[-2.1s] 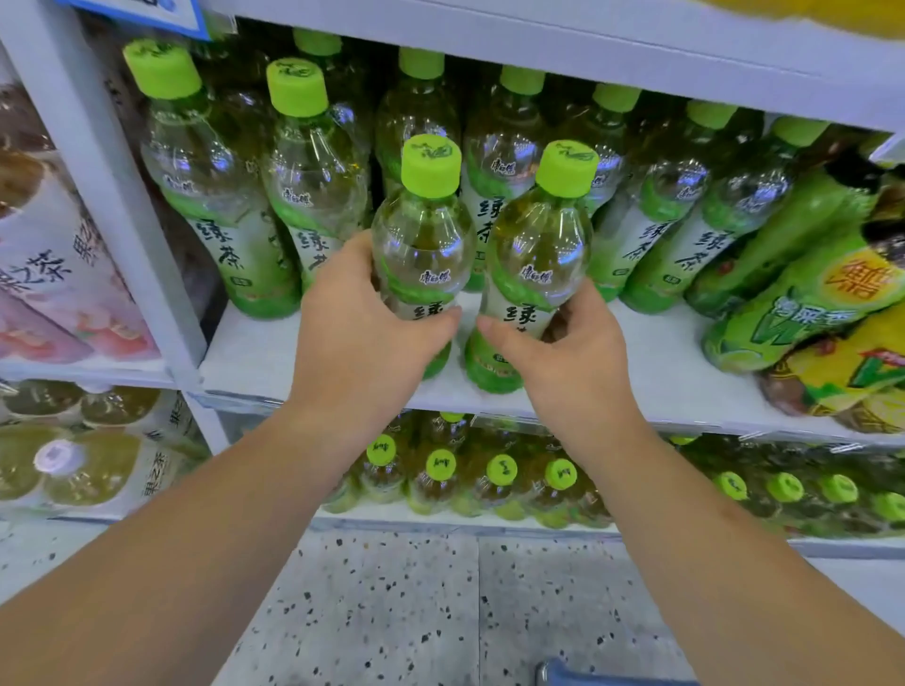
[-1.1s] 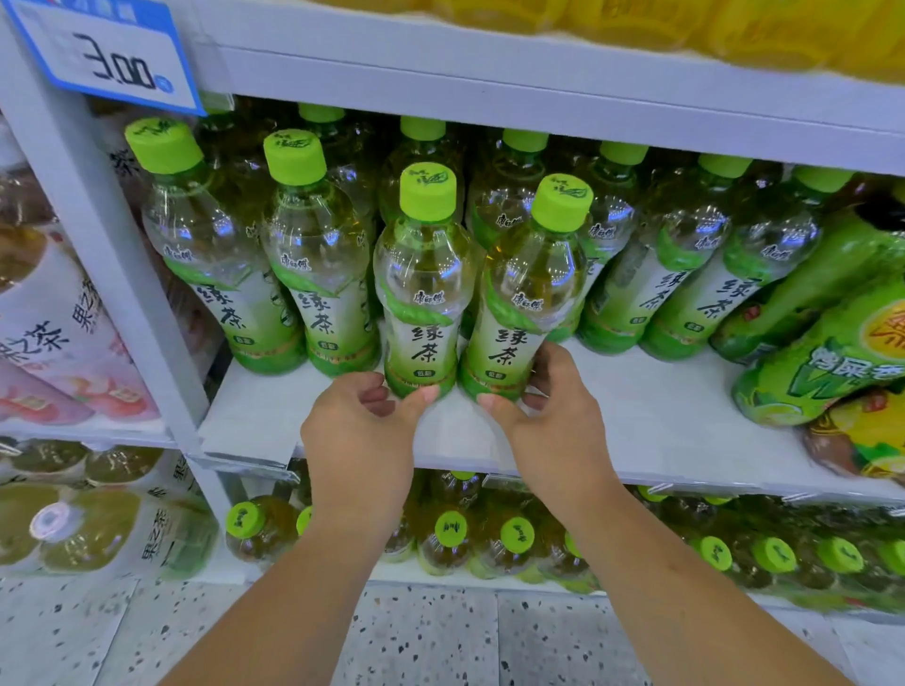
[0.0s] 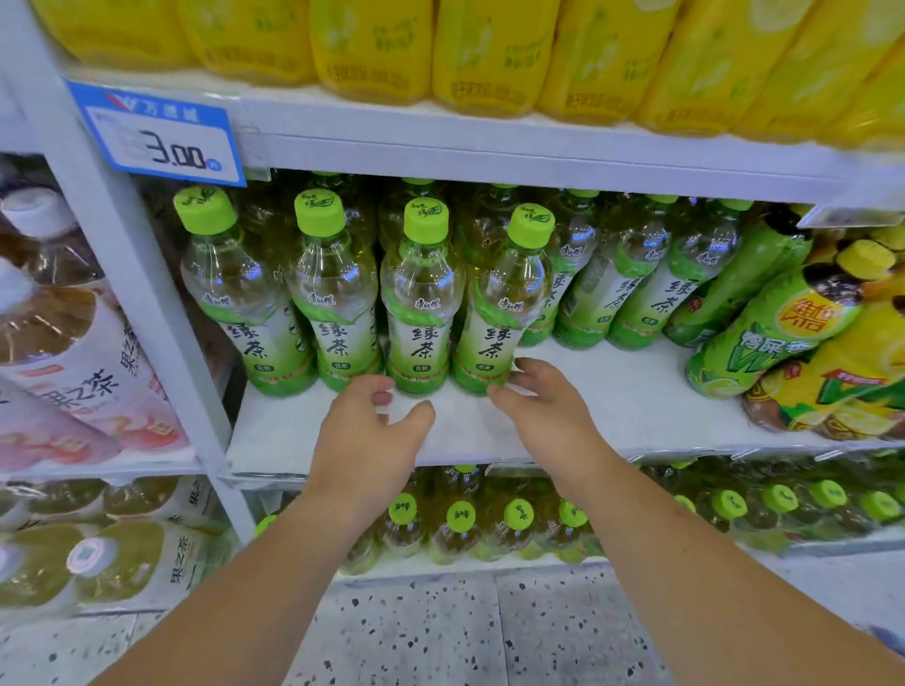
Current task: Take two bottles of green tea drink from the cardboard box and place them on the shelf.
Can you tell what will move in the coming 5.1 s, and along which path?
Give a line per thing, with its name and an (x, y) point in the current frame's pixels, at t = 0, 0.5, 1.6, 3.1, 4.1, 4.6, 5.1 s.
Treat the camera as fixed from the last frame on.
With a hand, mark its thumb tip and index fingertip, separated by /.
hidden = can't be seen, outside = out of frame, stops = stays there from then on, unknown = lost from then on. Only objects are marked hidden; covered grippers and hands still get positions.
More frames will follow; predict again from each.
left hand: (421, 397)/(389, 373) (402, 462)/(363, 402) unknown
right hand: (492, 382)/(511, 357) (584, 475)/(585, 455) unknown

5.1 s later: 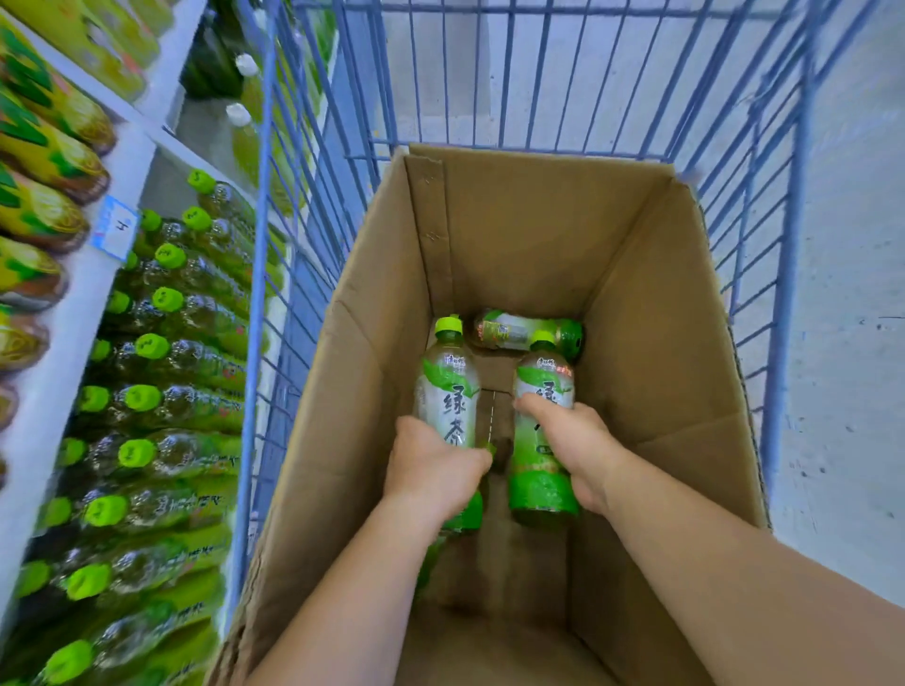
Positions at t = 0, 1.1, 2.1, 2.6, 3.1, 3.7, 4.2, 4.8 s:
green tea bottle: (451, 421) hidden hidden hidden outside outside outside outside
green tea bottle: (542, 424) hidden hidden hidden outside outside outside outside
left hand: (486, 455)/(438, 436) outside unknown

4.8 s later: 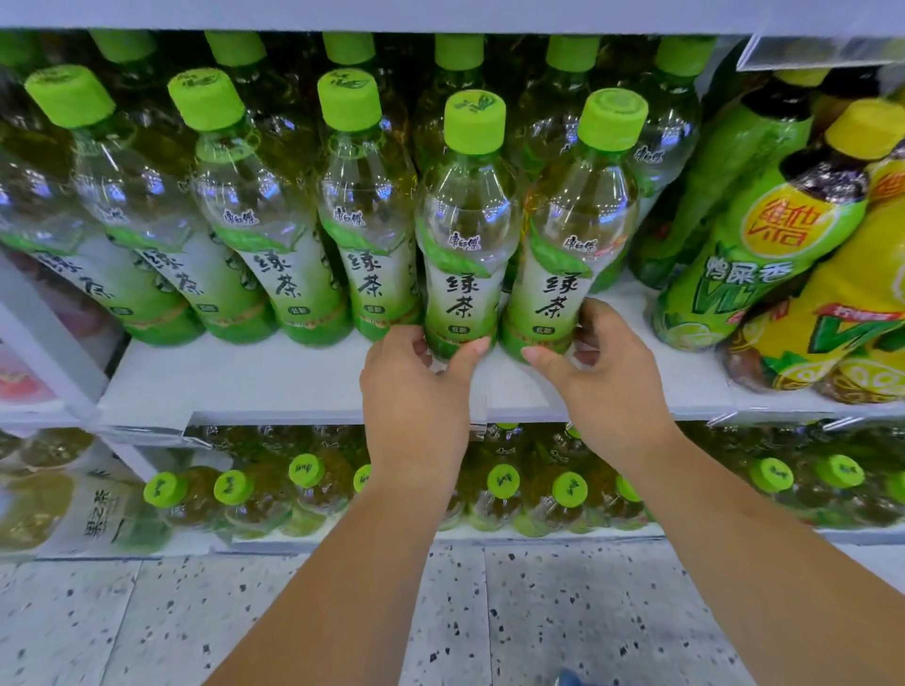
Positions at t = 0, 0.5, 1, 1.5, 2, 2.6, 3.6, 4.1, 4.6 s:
left hand: (483, 332)/(441, 333) (479, 318)/(431, 335) (470, 330)/(432, 337) (414, 346)/(385, 341) outside/(466, 627) unknown
right hand: (524, 347)/(550, 306) (520, 331)/(548, 293) (529, 335)/(550, 295) (556, 373)/(574, 366) outside unknown

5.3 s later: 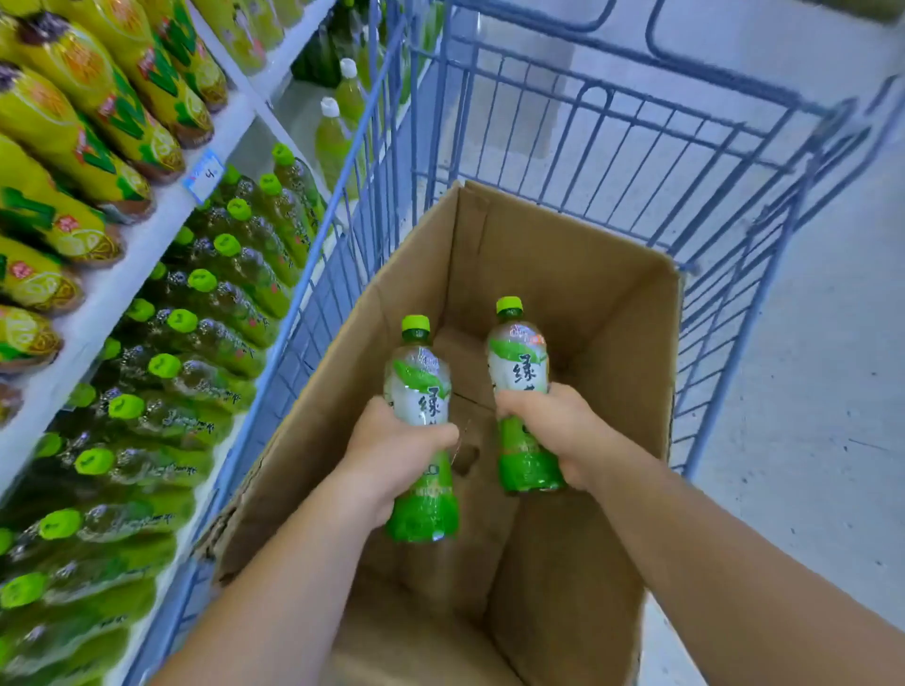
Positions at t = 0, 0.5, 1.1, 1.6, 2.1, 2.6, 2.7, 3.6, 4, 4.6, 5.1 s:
green tea bottle: (420, 429) (339, 531) hidden hidden hidden hidden hidden outside outside outside outside
green tea bottle: (520, 396) (544, 497) hidden hidden hidden hidden outside outside outside outside outside
left hand: (456, 442)/(433, 422) (389, 577)/(360, 500) unknown
right hand: (500, 419)/(503, 411) (494, 539)/(514, 516) unknown

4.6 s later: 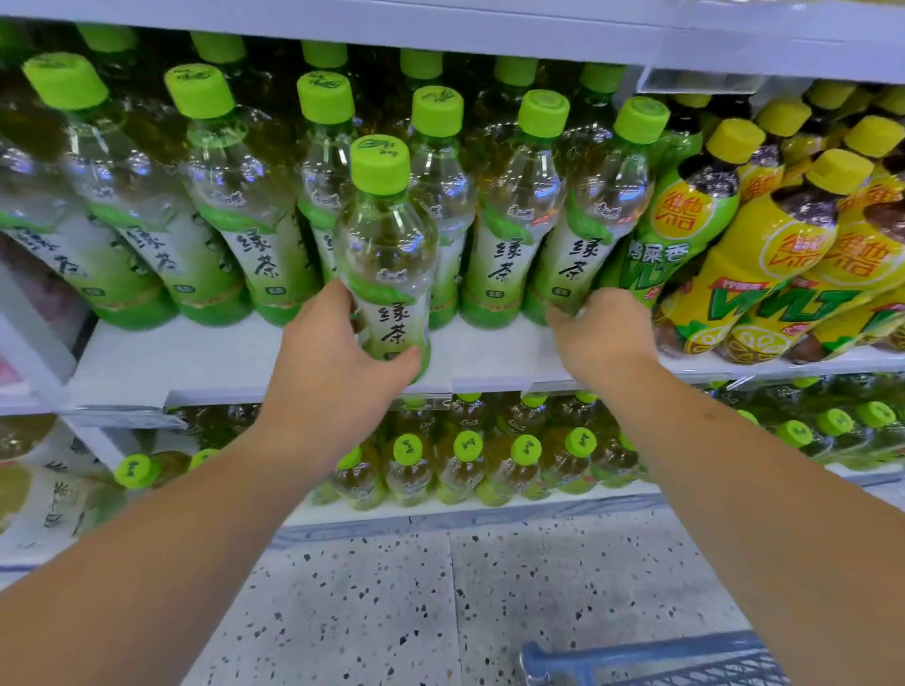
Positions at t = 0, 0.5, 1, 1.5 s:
green tea bottle: (386, 259) (225, 261) (28, 264) (56, 256)
green tea bottle: (591, 215) (477, 270) hidden hidden
left hand: (421, 349)/(394, 312) (273, 352)/(256, 296) (94, 350)/(40, 301) (90, 343)/(59, 317)
right hand: (565, 310)/(575, 321) (232, 321)/(234, 264) (47, 326)/(47, 279) (77, 329)/(100, 309)

